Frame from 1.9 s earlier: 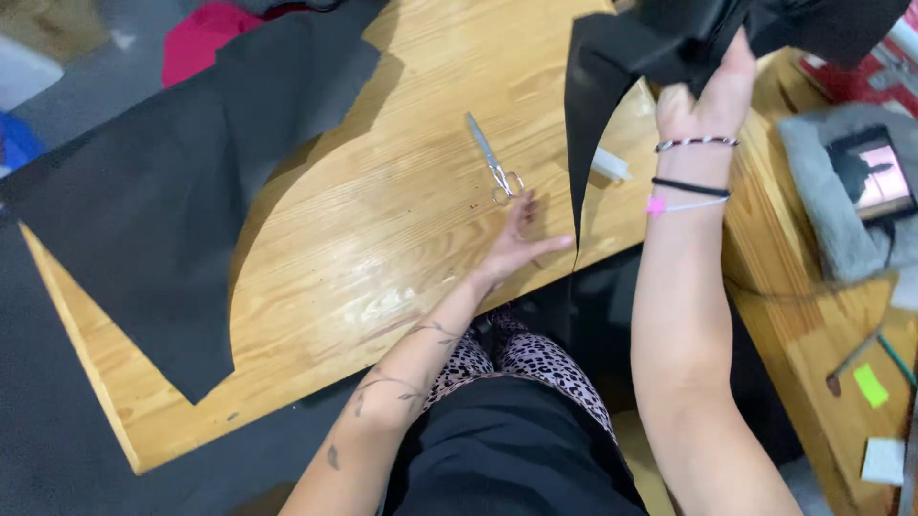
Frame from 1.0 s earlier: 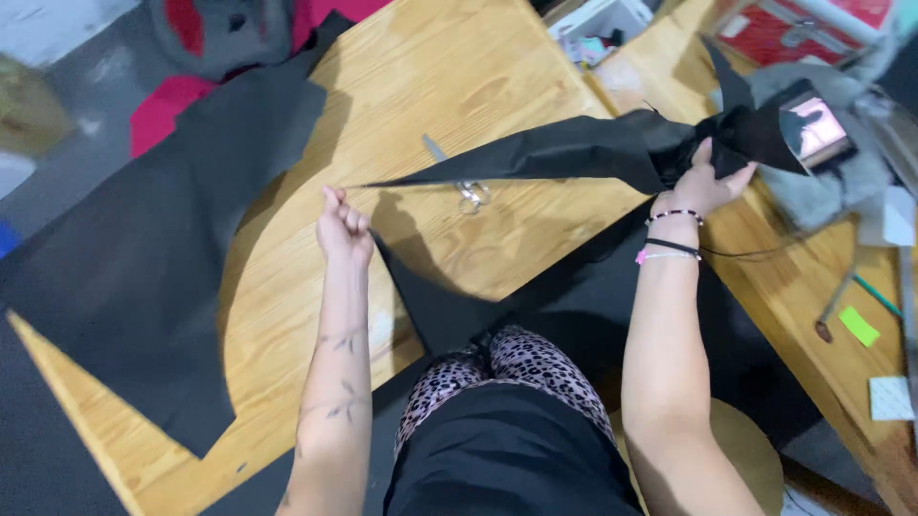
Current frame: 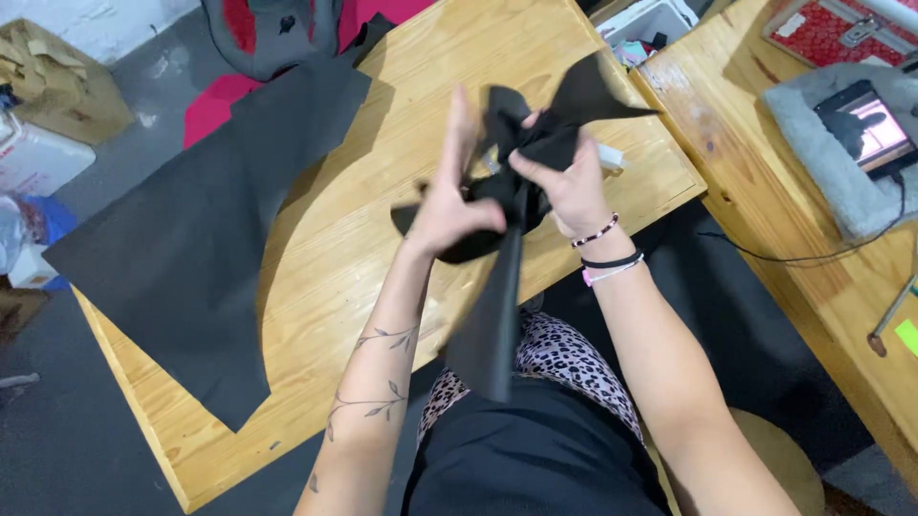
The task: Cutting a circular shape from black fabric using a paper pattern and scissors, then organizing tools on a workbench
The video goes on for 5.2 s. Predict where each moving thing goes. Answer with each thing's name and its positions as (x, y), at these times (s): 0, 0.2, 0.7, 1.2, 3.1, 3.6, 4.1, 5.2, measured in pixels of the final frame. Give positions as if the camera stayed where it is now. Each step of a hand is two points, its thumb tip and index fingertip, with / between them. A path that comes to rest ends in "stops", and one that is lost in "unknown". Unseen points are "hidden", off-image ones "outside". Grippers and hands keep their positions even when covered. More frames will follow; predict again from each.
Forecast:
black fabric scraps: (519, 179) (583, 175) (558, 80) outside (555, 94) stops
left hand: (524, 216)/(478, 103) (570, 253)/(567, 200) (552, 84)/(547, 88) (543, 11)/outside unknown
right hand: (506, 154)/(531, 115) (559, 91)/(587, 80) (554, 140)/(543, 89) outside (588, 85)/(620, 55) (608, 138)/(612, 142) (605, 114)/(610, 138) (614, 4)/(610, 3)

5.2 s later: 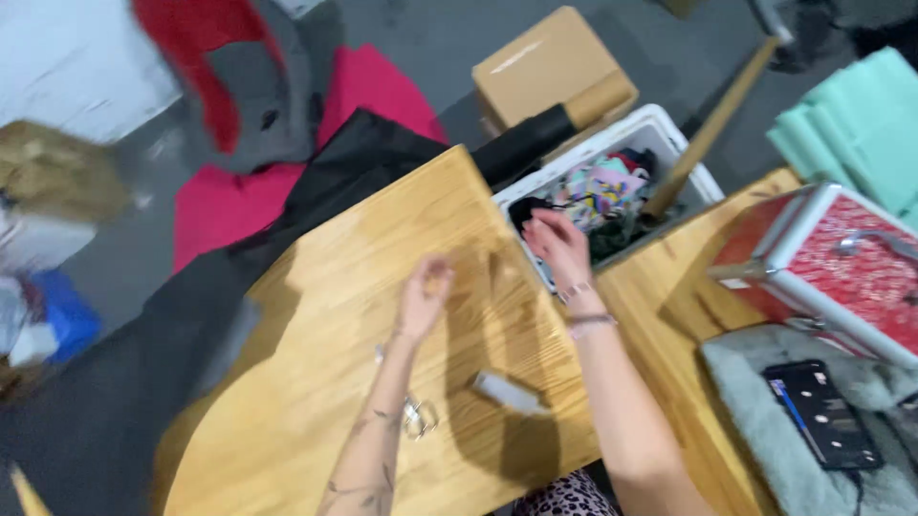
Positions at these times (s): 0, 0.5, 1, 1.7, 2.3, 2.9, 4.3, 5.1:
large black fabric sheet: (151, 358) (151, 358) (151, 358) (151, 358) (151, 358) (151, 358) (169, 382) (212, 422)
metal scissors: (407, 401) (407, 401) (407, 401) (407, 401) (513, 374) (629, 357) (641, 384) (641, 384)
small translucent plastic bottle: (509, 391) (500, 404) (589, 410) (664, 363) stops
left hand: (450, 276)/(449, 264) outside outside/(348, 511) outside/(407, 515) outside/(442, 504) outside/(486, 495) (201, 353)/(217, 350) outside
right hand: (533, 226)/(533, 217) (510, 417)/(521, 389) (585, 418)/(606, 409) (433, 425)/(436, 400) (522, 395)/(522, 388) (629, 383)/(638, 377) (418, 441)/(417, 435) (256, 364)/(237, 322)

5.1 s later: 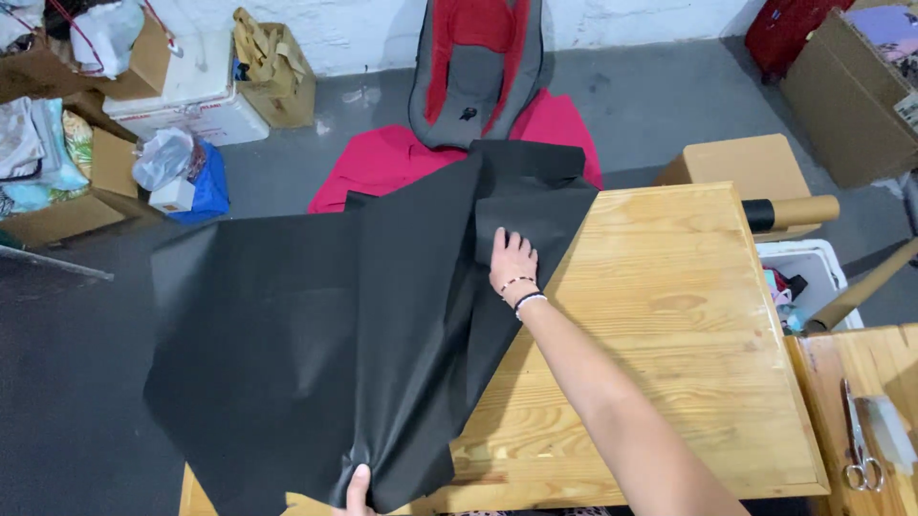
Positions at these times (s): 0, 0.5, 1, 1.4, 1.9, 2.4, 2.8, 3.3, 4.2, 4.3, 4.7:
large black fabric sheet: (373, 315) (376, 315) (436, 363) (432, 405) (447, 416) (436, 408) (443, 404) (480, 387) (516, 478) (525, 506) (488, 471)
left hand: (376, 456)/(364, 443) (372, 457)/(374, 441) (332, 504)/(317, 484) outside outside outside outside outside outside outside outside
right hand: (493, 272)/(502, 229) (505, 280)/(512, 270) (707, 446)/(712, 435) outside outside outside outside outside outside outside outside

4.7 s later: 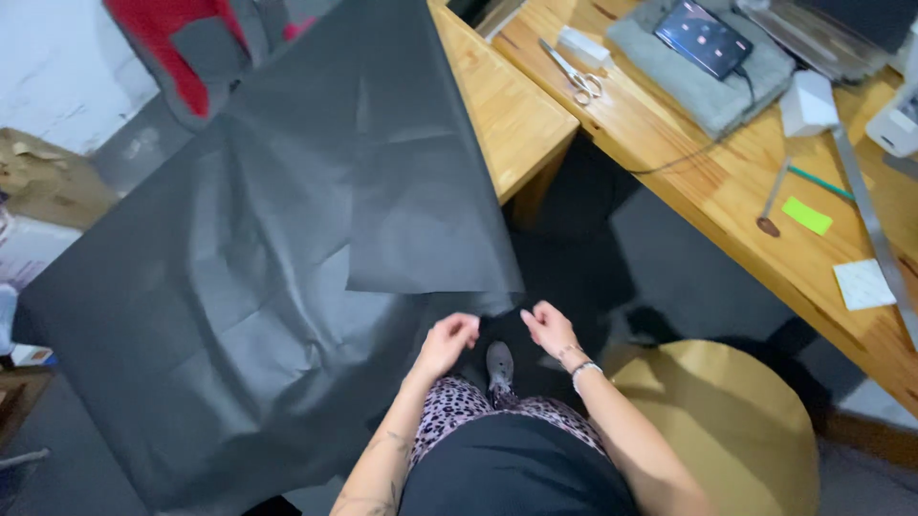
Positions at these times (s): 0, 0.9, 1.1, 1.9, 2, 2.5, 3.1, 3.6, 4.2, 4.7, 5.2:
large black fabric sheet: (287, 265) (277, 251) (269, 252) (269, 252) (269, 252) (269, 252) (270, 258) (270, 249) (242, 256) (230, 254) (240, 240)
left hand: (477, 323)/(478, 324) (361, 332)/(305, 305) (360, 332)/(304, 305) (361, 333)/(303, 307) (361, 333)/(304, 307) (358, 335)/(303, 308) (291, 363)/(223, 340) (277, 386)/(222, 359) (267, 388)/(212, 361) (269, 383)/(199, 360) (286, 381)/(254, 352)
right hand: (522, 317)/(535, 325) (564, 344)/(566, 347) (573, 356)/(574, 359) (569, 348)/(570, 351) (568, 347)/(571, 350) (567, 332)/(573, 325) (351, 287)/(359, 222) (374, 299)/(381, 231) (365, 297)/(371, 229) (372, 297)/(354, 225) (380, 294)/(375, 252)

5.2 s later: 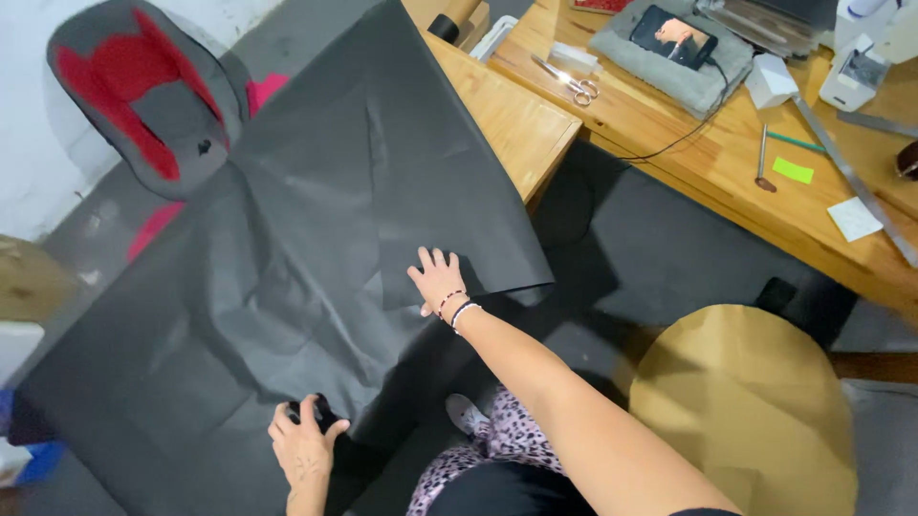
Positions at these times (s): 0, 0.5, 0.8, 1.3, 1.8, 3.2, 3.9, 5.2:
large black fabric sheet: (287, 280) (339, 216) (397, 176) (397, 176) hidden hidden hidden hidden
mate cup with metal straw: (908, 161) (908, 161) (908, 161) (908, 161) (908, 161) outside outside outside
left hand: (347, 422)/(310, 397) (380, 387)/(356, 367) (527, 311)/(534, 309) (679, 209)/(683, 206) (759, 122)/(755, 125) outside outside outside
right hand: (426, 313)/(415, 272) (451, 299)/(442, 271) (597, 291)/(590, 282) (770, 194)/(776, 204) outside outside outside outside

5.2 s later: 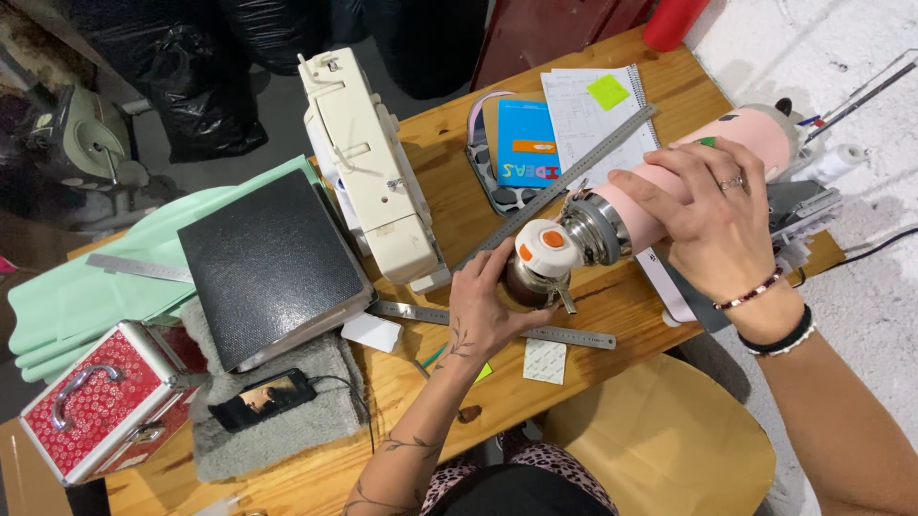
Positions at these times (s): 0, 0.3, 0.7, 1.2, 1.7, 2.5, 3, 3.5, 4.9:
pink thermos: (667, 193) (647, 213) (655, 217) (602, 236) stops
mate cup with metal straw: (532, 280) (538, 272) (546, 272) (599, 380) (644, 432) (655, 430) (661, 429) (682, 420) hidden
left hand: (553, 310)/(515, 239) (558, 304)/(525, 237) (567, 312)/(528, 234) (630, 439)/(564, 308) (620, 399)/(618, 386) unknown
right hand: (691, 213)/(617, 174) (630, 249)/(624, 177) (603, 252)/(654, 190) (575, 247)/(606, 215) (573, 242)/(627, 209) (583, 229)/(608, 210) (585, 228)/(609, 211) (586, 227)/(609, 212) (579, 236)/(634, 207)

